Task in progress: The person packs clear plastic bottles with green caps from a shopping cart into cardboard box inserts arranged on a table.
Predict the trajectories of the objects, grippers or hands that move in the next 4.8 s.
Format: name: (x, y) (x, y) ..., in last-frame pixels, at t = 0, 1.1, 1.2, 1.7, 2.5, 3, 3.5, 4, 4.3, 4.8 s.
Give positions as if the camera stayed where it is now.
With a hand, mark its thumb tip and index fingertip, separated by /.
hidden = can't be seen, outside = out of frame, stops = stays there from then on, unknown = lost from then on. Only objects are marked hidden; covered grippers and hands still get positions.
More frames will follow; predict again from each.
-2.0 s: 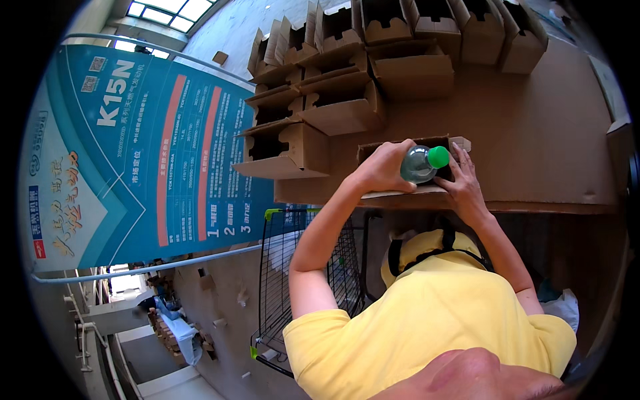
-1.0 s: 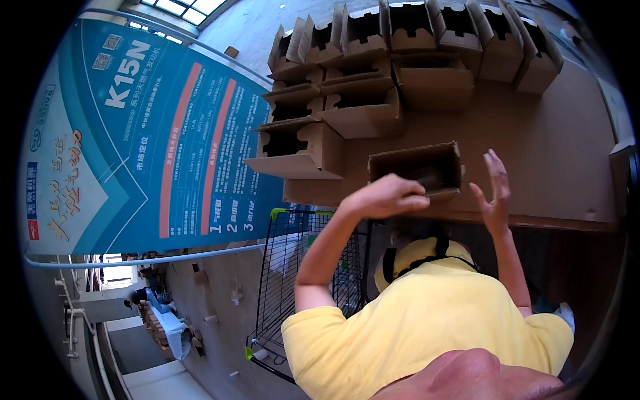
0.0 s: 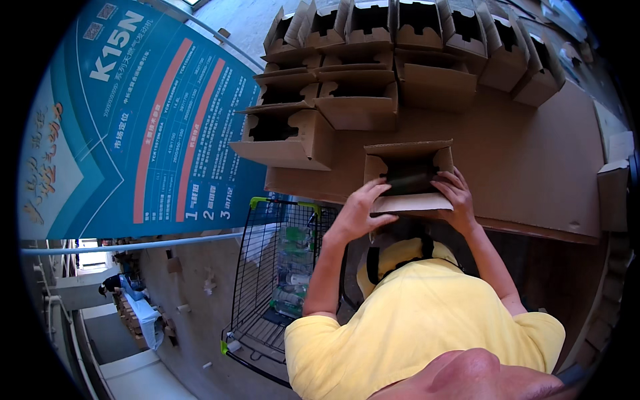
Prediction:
small brown cardboard box: (408, 178) (412, 173) (409, 172) (377, 147) (365, 135) stops
brown cardboard box with white flap: (614, 195) (614, 195) (614, 195) (614, 195) (614, 195) (614, 195) (613, 199) (591, 188) (522, 173) (456, 170)
left hand: (391, 208)/(389, 187) (387, 194)/(406, 162) (387, 194)/(406, 162) (356, 147)/(378, 122) (344, 152)/(348, 118) (444, 182)/(451, 158) (468, 201)/(471, 183) (462, 211)/(465, 197) (428, 230)/(433, 217) (412, 228)/(421, 207)
right hand: (437, 203)/(435, 182) (436, 194)/(436, 141) (438, 196)/(437, 143) (399, 168)/(408, 123) (382, 155)/(385, 118) (612, 200)/(624, 192) (612, 211)/(620, 203) (589, 216)/(592, 216) (538, 219)/(542, 219) (480, 212)/(485, 209)

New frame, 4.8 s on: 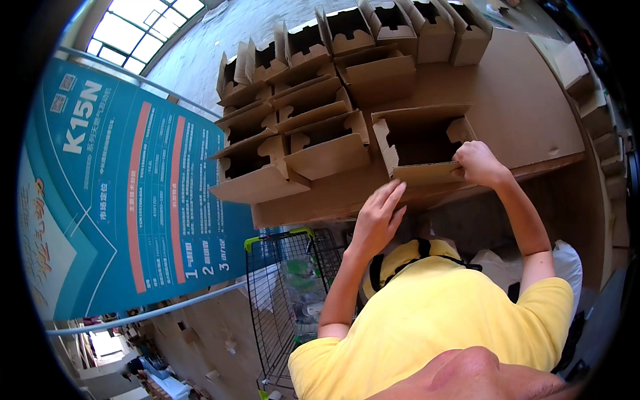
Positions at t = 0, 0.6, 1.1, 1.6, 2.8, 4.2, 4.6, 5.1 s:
brown cardboard box with white flap: (424, 146) (432, 143) (430, 137) (448, 120) (443, 132) (422, 145) (426, 134) (446, 120)
clear bottle with green cap: hidden hidden hidden (317, 340) (273, 323) hidden hidden hidden
left hand: (403, 209)/(403, 185) (413, 174)/(418, 158) (413, 192)/(412, 172) (308, 302)/(303, 303) (269, 325)/(269, 327) (414, 140)/(414, 137) (370, 135)/(363, 115) (311, 284)/(313, 284)
right hand: (460, 173)/(464, 168) (479, 164)/(481, 143) (479, 157)/(475, 153) (494, 139)/(493, 132) (490, 165)/(489, 158) (465, 171)/(464, 172) (465, 149)/(465, 147) (486, 134)/(487, 130)

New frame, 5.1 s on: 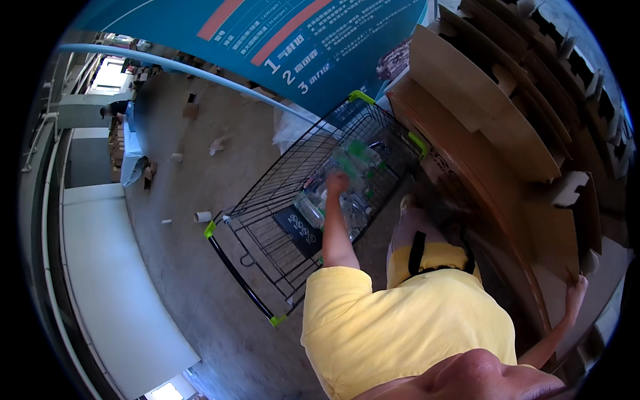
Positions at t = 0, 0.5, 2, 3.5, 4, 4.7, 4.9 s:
brown cardboard box with white flap: (565, 228) (566, 247) (575, 240) (584, 236) (572, 228) (564, 232) (572, 235)
clear bottle with green cap: (358, 155) (358, 157) (626, 249) (578, 237) hidden hidden hidden
left hand: (345, 177)/(346, 177) (368, 154)/(357, 164) (606, 271)/(626, 234) (565, 232)/(576, 200) (568, 201)/(596, 191) (540, 212)/(578, 207) (548, 218)/(583, 211)
right hand: (570, 275)/(572, 273) (563, 303)/(571, 297) (561, 276)/(563, 276) (565, 275)/(580, 269) (569, 250)/(579, 253) (562, 265)/(554, 262) (569, 266)/(567, 262)

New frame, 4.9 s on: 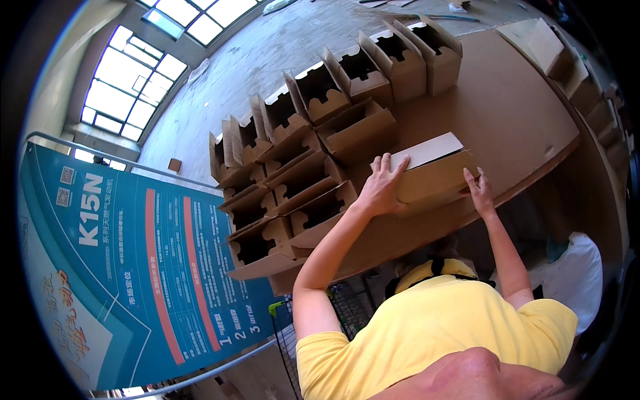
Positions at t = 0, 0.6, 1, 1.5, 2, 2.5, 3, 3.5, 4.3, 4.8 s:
brown cardboard box with white flap: (430, 173) (423, 106) (422, 107) (422, 108) (423, 107) (424, 102) (428, 107) (428, 107) hidden hidden
brown cardboard box: (575, 80) (575, 80) (575, 80) (580, 86) (587, 93) (535, 109) (398, 204) (410, 202) (407, 203) (427, 167)
left hand: (403, 209)/(406, 158) (398, 125)/(398, 85) (393, 130)/(392, 89) (397, 137)/(394, 90) (399, 134)/(396, 90) (408, 125)/(402, 92) (381, 237)/(377, 226) (411, 228)/(413, 225) (341, 350)/(338, 349) (362, 365)/(362, 374)
right hand: (467, 170)/(467, 164) (449, 96)/(451, 99) (474, 98)/(474, 93) (578, 85)/(582, 79) (601, 103)/(601, 99) (568, 131)/(566, 124) (443, 201)/(438, 200) (446, 224)/(434, 212) (439, 184)/(434, 182) (466, 158)/(464, 156)

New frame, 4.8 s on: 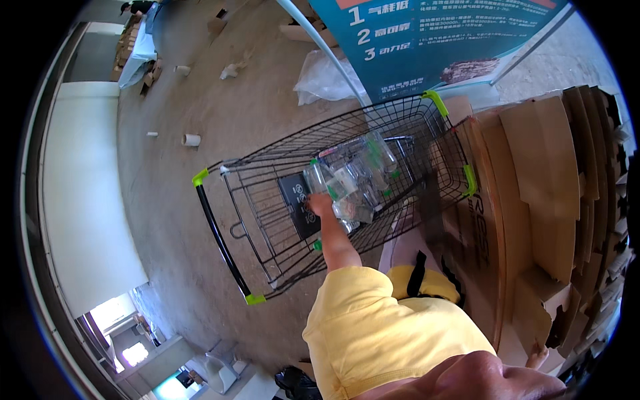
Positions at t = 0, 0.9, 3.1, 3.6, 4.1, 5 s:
brown cardboard box: (545, 312) (544, 312) (550, 325) (547, 308) (544, 312) (565, 341)
clear bottle with green cap: (315, 182) (333, 177) hidden hidden hidden hidden
clear bottle with green cap: (380, 155) (380, 155) (380, 155) (380, 155) (387, 153) (580, 282)
left hand: (322, 192)/(309, 194) (338, 182)/(337, 180) (383, 136)/(379, 133) (380, 158)/(375, 160) (397, 148)/(384, 156) (547, 277)/(580, 215)
right hand: (535, 343)/(537, 340) (532, 344)/(535, 341) (539, 330)/(545, 323) (537, 345)/(540, 342) (529, 350)/(532, 350) (534, 339)/(538, 339)

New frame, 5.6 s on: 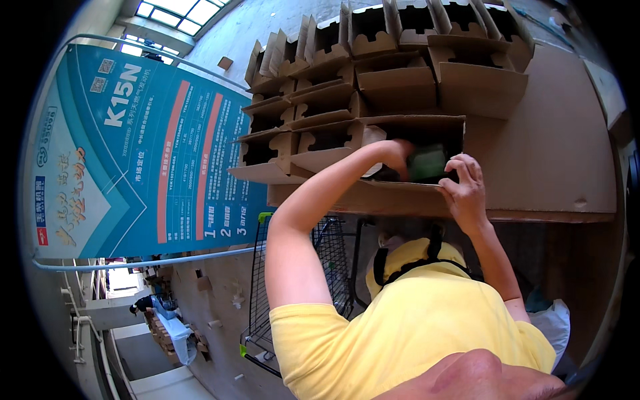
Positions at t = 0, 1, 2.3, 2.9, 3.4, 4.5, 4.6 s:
brown cardboard box: (418, 152) (410, 153) (452, 161) (555, 120) (538, 59) (528, 48) (531, 49)
clear bottle with green cap: (422, 163) (409, 152) hidden hidden hidden hidden hidden
left hand: (400, 182)/(410, 162) (378, 180)/(370, 155) (402, 183)/(438, 147) (545, 154)/(551, 115) (545, 96)/(544, 67) (537, 72)/(534, 48) (536, 71)/(536, 50)
right hand: (443, 187)/(448, 186) (447, 176)/(456, 151) (473, 183)/(498, 181) (509, 157)/(542, 154) (543, 90)/(545, 79) (623, 156)/(623, 159) (617, 182)/(616, 182)

